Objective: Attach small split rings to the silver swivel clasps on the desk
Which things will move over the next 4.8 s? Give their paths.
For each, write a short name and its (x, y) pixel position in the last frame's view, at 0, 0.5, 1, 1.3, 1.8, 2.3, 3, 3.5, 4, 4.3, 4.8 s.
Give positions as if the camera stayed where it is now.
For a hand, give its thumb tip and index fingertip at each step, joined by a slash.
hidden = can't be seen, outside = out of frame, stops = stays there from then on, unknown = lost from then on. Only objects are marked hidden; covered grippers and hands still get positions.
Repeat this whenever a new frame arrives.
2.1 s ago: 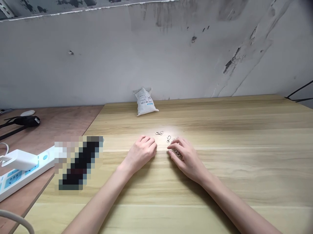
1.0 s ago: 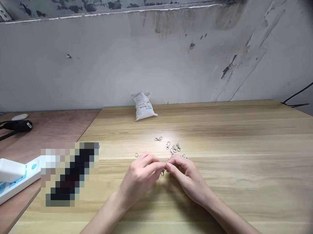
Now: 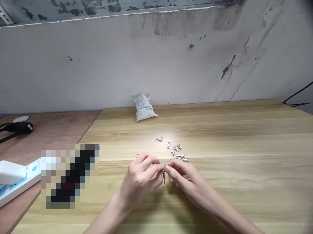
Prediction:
silver swivel clasp: (164, 176) (166, 171) (167, 169) (167, 170) (169, 168) (167, 168) (166, 167) (167, 167) (169, 165) (169, 165) hidden
small split ring: (164, 166) (164, 169) (165, 169) (163, 171) (166, 168) (163, 168) (162, 168) (146, 165) hidden hidden hidden
silver swivel clasp: (159, 140) (159, 140) (159, 140) (159, 140) (159, 140) (159, 140) (159, 140) (159, 140) (161, 140) (162, 141) (163, 174)
small split ring: (162, 138) (162, 138) (162, 138) (162, 138) (162, 138) (162, 138) (162, 138) (162, 138) (163, 146) (163, 152) (165, 164)
left hand: (160, 168)/(165, 171) (164, 170)/(167, 174) (163, 169)/(166, 171) (159, 169)/(161, 174) (162, 168)/(164, 172) (159, 170)/(162, 173) (159, 170)/(160, 175) (144, 162)/(143, 165) (163, 138)/(164, 144) (160, 138)/(162, 141) (166, 164)/(167, 165)
right hand: (166, 168)/(170, 180) (167, 176)/(168, 183) (169, 173)/(171, 183) (170, 171)/(169, 176) (169, 168)/(169, 176) (170, 168)/(167, 173) (170, 168)/(169, 171) (171, 167)/(171, 168) (173, 163)/(173, 165) (173, 164)/(172, 166) (166, 180)/(162, 179)

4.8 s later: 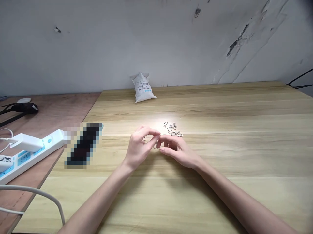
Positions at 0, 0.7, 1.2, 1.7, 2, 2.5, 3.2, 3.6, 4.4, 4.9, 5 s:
silver swivel clasp: (156, 144) (161, 141) (161, 139) (160, 138) (162, 141) hidden hidden hidden hidden hidden hidden
small split ring: (159, 136) (160, 138) (157, 138) (155, 137) (148, 141) hidden hidden hidden hidden hidden hidden
small split ring: hidden hidden hidden hidden hidden hidden (145, 137) (147, 137) (152, 140) stops
left hand: (160, 136)/(161, 137) (157, 140)/(162, 137) (155, 140)/(157, 141) (150, 137)/(152, 138) (147, 138)/(148, 132) (148, 133)/(151, 127) (144, 138)/(146, 136) (145, 136)/(148, 138) (151, 141)/(152, 144) (149, 139)/(152, 139) (150, 139)/(151, 140)
right hand: (160, 149)/(156, 148) (163, 139)/(158, 144) (164, 140)/(160, 141) (164, 143)/(159, 143) (166, 140)/(162, 140) (161, 139)/(161, 125) (164, 138)/(160, 134) (162, 137)/(161, 137) (160, 139)/(160, 140) stops

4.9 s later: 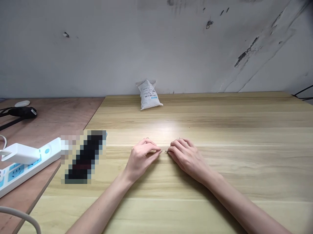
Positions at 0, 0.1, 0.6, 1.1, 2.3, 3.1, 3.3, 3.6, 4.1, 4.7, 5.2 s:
silver swivel clasp: (167, 151) (166, 153) (166, 153) (164, 157) (163, 152) (160, 151) (159, 154) (160, 151) (161, 151) (162, 136) (161, 131)
small split ring: (161, 151) (162, 151) (164, 153) (166, 157) (161, 151) (158, 151) (157, 153) (159, 151) (158, 151) (161, 136) (158, 129)
left hand: (160, 152)/(162, 152) (161, 152)/(161, 153) (163, 154)/(162, 157) (167, 158)/(167, 159) (160, 151)/(162, 151) (153, 149)/(155, 155) (153, 150)/(156, 156) (154, 149)/(156, 151) (154, 149)/(156, 152) (150, 150)/(150, 144) (149, 148)/(151, 147)
right hand: (171, 151)/(171, 153) (171, 152)/(170, 154) (171, 153)/(169, 152) (169, 158)/(166, 155) (167, 153)/(161, 152) (166, 152)/(163, 154) (165, 154)/(161, 155) (167, 152)/(163, 153) (166, 153)/(162, 156) (166, 136)/(165, 137) (174, 151)/(175, 153)

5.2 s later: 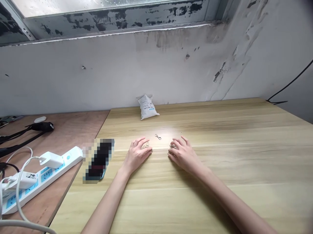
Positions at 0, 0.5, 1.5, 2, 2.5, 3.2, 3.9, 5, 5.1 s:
small split ring: hidden hidden (158, 146) (160, 146) (162, 145) (161, 144) (159, 143) (164, 148) (164, 147)
left hand: (150, 150)/(151, 150) (152, 148)/(154, 151) (157, 146)/(157, 147) (158, 148)/(159, 147) (162, 144)/(162, 145) (161, 143)/(161, 143) (159, 143)/(160, 143) (164, 148)/(165, 148) (164, 148)/(165, 148)
right hand: (170, 152)/(171, 153) (166, 146)/(166, 150) (162, 151)/(161, 152) (166, 147)/(164, 149) (165, 149)/(163, 151) (165, 148)/(163, 147) stops

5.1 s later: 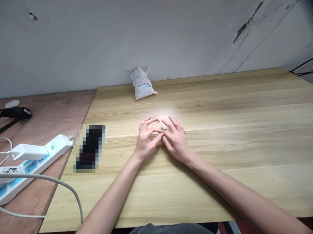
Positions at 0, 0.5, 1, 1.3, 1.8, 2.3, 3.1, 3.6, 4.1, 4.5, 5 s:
silver swivel clasp: (164, 133) (163, 133) (162, 134) (162, 137) (164, 135) (163, 135) (151, 120) stops
small split ring: (162, 133) (162, 133) (160, 134) (161, 135) (162, 134) (162, 135) (148, 119) stops
silver swivel clasp: hidden hidden hidden hidden hidden hidden (166, 132) (166, 131) (164, 132) (159, 133) (156, 134)
left hand: (162, 134)/(163, 134) (160, 133)/(161, 132) (160, 134)/(163, 135) (160, 135)/(162, 135) (159, 134)/(161, 132) (159, 136)/(162, 136) (145, 134)/(145, 129) (145, 133)/(147, 133) (145, 132)/(148, 131) (144, 132)/(147, 132) (144, 133)/(146, 133)
right hand: (164, 135)/(159, 134) (163, 135)/(160, 135) (163, 137)/(161, 139) (165, 137)/(162, 140) (165, 136)/(165, 143) (165, 136)/(164, 142) (170, 137)/(171, 134) (169, 132)/(169, 137) (167, 131)/(166, 134) (162, 133)/(161, 136) (159, 136)/(157, 137)

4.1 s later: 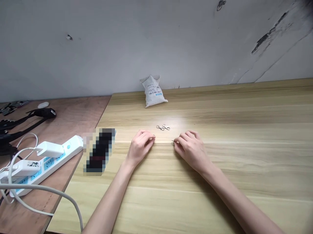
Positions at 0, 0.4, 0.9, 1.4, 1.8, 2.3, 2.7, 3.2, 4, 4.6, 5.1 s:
silver swivel clasp: (173, 142) (169, 142) (165, 143) stops
small split ring: (154, 136) (156, 138) (155, 138) (159, 138) (161, 141) (162, 144) (163, 141) stops
left hand: (154, 140)/(157, 138) (153, 139)/(156, 140) (153, 140)/(155, 141) (158, 140)/(158, 139) (160, 143)/(160, 142) (161, 145)/(164, 143) (160, 142)/(162, 141) (159, 142)/(162, 144) (159, 147)/(165, 142) (161, 145)/(163, 145) (158, 143)/(159, 147)
right hand: (176, 140)/(176, 144) (172, 142)/(171, 146) (168, 145)/(166, 146) (167, 143)/(165, 144) (165, 147)/(164, 149) (166, 148)/(163, 149) (168, 143)/(165, 143) (169, 141)/(167, 141) (169, 144)/(166, 144) (171, 142)/(168, 143) (170, 144)/(166, 146)

